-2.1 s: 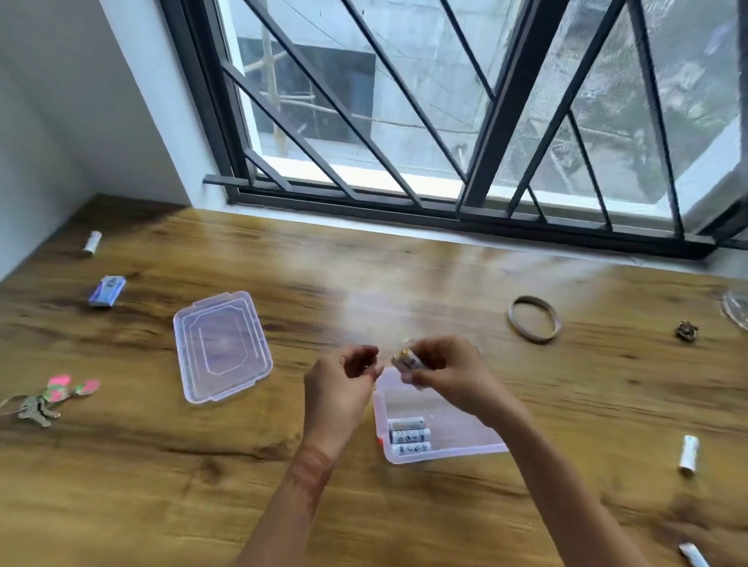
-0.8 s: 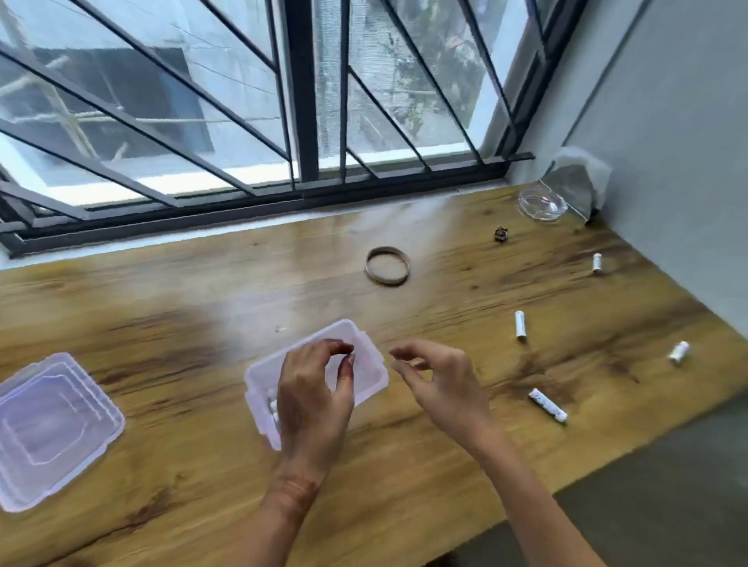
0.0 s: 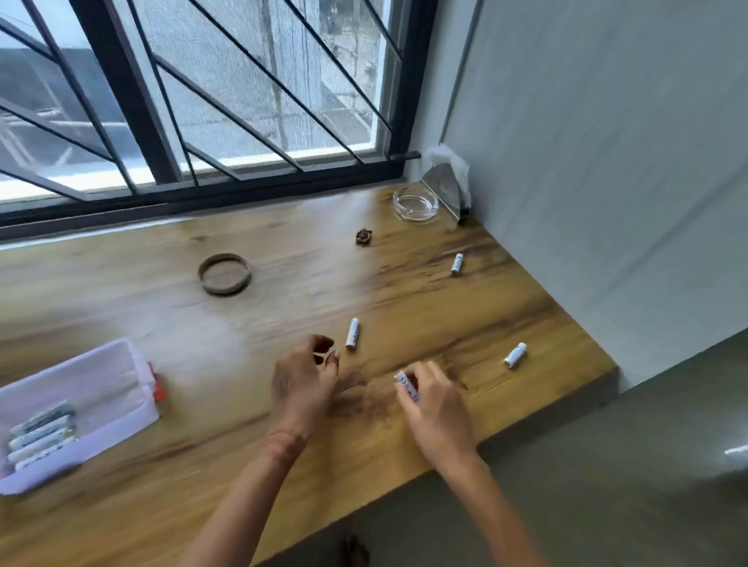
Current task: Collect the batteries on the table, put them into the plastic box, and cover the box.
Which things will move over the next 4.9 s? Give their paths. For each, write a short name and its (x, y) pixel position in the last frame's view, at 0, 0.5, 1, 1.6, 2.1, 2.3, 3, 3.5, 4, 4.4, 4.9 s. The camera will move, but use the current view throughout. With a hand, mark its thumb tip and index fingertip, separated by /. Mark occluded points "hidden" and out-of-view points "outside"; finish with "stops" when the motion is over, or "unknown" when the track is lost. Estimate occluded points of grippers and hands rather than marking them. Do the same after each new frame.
white AA battery: (407, 386) (512, 351) (492, 319) (498, 285) (481, 285) (453, 279) (266, 330) (79, 383) hidden hidden hidden
white AA battery: (353, 333) (358, 331) (420, 274) (458, 257) (455, 263) (436, 266) (243, 330) hidden hidden hidden hidden
white AA battery: (515, 354) (520, 347) (498, 322) (503, 289) (487, 295) (458, 289) (281, 330) hidden hidden hidden hidden
white AA battery: (457, 264) (457, 264) (457, 264) (464, 260) (459, 279) (441, 283) (255, 331) hidden hidden hidden hidden
left hand: (334, 349)/(332, 339) (368, 331)/(349, 330) (423, 275)/(414, 283) (464, 253)/(449, 259) (465, 264)/(462, 277) (448, 267)/(450, 271) (232, 331)/(239, 329) outside outside outside outside
right hand: (397, 376)/(402, 378) (517, 342)/(527, 342) (489, 316)/(492, 311) (494, 281)/(494, 275) (479, 282)/(475, 280) (451, 278)/(440, 275) (239, 336)/(234, 333) (84, 396)/(68, 389) (108, 404)/(93, 409) (97, 379)/(65, 393) outside

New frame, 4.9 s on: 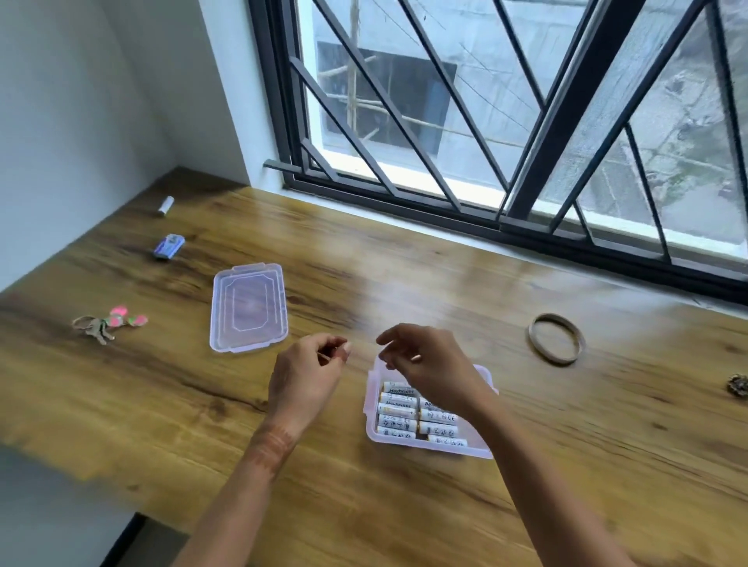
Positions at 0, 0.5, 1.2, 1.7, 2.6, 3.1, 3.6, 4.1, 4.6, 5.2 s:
clear plastic lid: (249, 307) (249, 307) (249, 307) (249, 307) (249, 307) (249, 307) (249, 307) (246, 306) (257, 302) (404, 328)
white AA battery: (166, 206) (166, 206) (159, 205) (170, 209) (411, 352) (434, 395) (431, 393) hidden hidden (437, 397)
left hand: (347, 337)/(344, 338) (209, 270)/(213, 276) (116, 217)/(122, 221) (133, 224)/(139, 228) (353, 338)/(355, 337) (375, 369)/(369, 364) (376, 368)/(371, 365) (294, 342)/(278, 325) (286, 320)/(284, 319) (334, 280)/(348, 283)
right hand: (390, 352)/(377, 344) (247, 266)/(245, 262) (148, 208)/(158, 196) (177, 210)/(174, 208) (426, 363)/(407, 353) (440, 391)/(424, 383) (451, 390)/(424, 371) (416, 363)/(404, 356) (408, 350)/(400, 343) (471, 328)/(476, 312)

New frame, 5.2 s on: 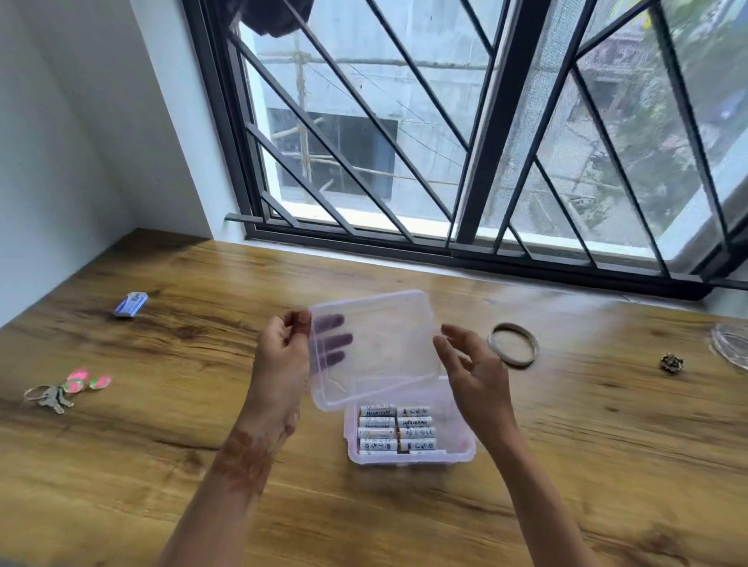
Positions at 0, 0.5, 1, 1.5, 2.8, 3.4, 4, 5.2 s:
clear plastic box with red latches: (409, 426) (409, 426) (409, 426) (405, 425) (405, 423) (559, 428) outside outside
clear plastic lid: (375, 348) (401, 408) (407, 416) (406, 418) (405, 415) (565, 421) outside outside
left hand: (305, 310)/(318, 312) (337, 356)/(336, 374) (348, 367)/(343, 389) (346, 373)/(344, 418) (365, 408)/(348, 387) (521, 394)/(509, 367) outside outside
right hand: (435, 340)/(437, 325) (455, 393)/(459, 402) (459, 401)/(465, 405) (457, 410)/(462, 405) (460, 407)/(467, 386) (647, 437)/(647, 421) outside outside

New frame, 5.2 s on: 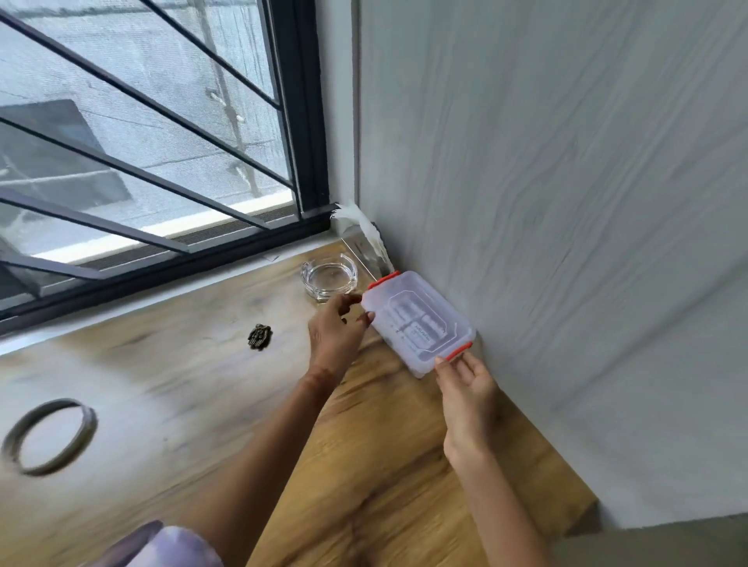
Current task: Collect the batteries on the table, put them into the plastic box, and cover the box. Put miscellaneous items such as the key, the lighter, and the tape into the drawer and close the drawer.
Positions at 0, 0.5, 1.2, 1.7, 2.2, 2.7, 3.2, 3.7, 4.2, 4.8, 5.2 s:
clear plastic box with red latches: (417, 326) (383, 348) stops
clear plastic lid: (418, 320) (377, 344) stops
left hand: (373, 310)/(359, 292) (182, 459)/(181, 440) unknown
right hand: (435, 353)/(449, 336) (274, 453)/(284, 429) unknown

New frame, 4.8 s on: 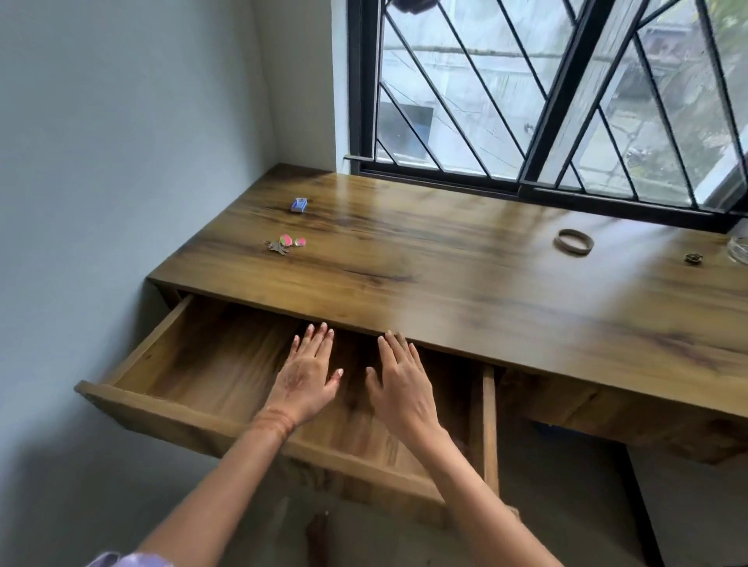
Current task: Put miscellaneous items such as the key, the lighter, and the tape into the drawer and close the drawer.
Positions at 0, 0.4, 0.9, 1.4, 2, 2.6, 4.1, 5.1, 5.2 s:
keys with pink strawberry keychain: (282, 244) (282, 244) (286, 239) (291, 248) (343, 291) (378, 393) hidden hidden hidden
blue lighter: (299, 205) (299, 205) (298, 202) (319, 231) (381, 322) (417, 412) hidden hidden hidden
thin brown tape ring: (574, 242) (574, 242) (574, 242) (574, 242) (574, 242) (574, 242) (571, 241) (558, 257) (539, 259)
small dark metal ornament: (693, 258) (693, 258) (693, 258) (693, 258) (693, 258) (693, 258) (693, 256) (630, 266) (609, 269)
left hand: (342, 360)/(327, 317) (287, 250)/(282, 227) (287, 243)/(288, 238) (282, 250)/(291, 241) (335, 287)/(349, 276) (381, 382)/(381, 381) (591, 252)/(574, 231) (569, 272)/(555, 267) (550, 277)/(538, 271)
right hand: (372, 361)/(382, 326) (313, 250)/(319, 226) (289, 208)/(294, 196) (309, 235)/(314, 233) (372, 328)/(375, 317) (415, 412)/(419, 403) (674, 263)/(690, 253) (624, 273)/(623, 263) (602, 277)/(603, 266)

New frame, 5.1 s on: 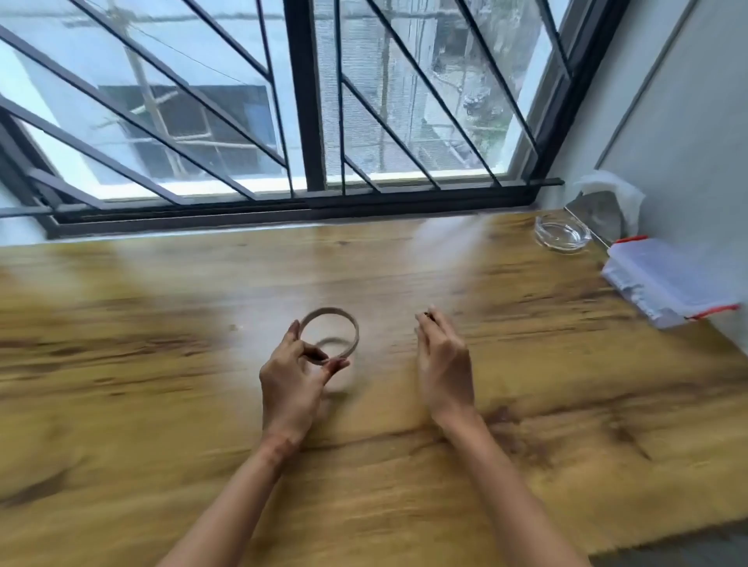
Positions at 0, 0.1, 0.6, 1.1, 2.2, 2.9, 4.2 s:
thin brown tape ring: (328, 336) (289, 363) outside outside outside outside hidden
small dark metal ornament: (428, 317) (393, 344) (177, 563) outside outside hidden hidden
left hand: (345, 360)/(326, 356) (309, 393)/(288, 387) outside outside outside outside outside
right hand: (420, 334)/(417, 319) (386, 363)/(384, 344) outside outside outside outside outside

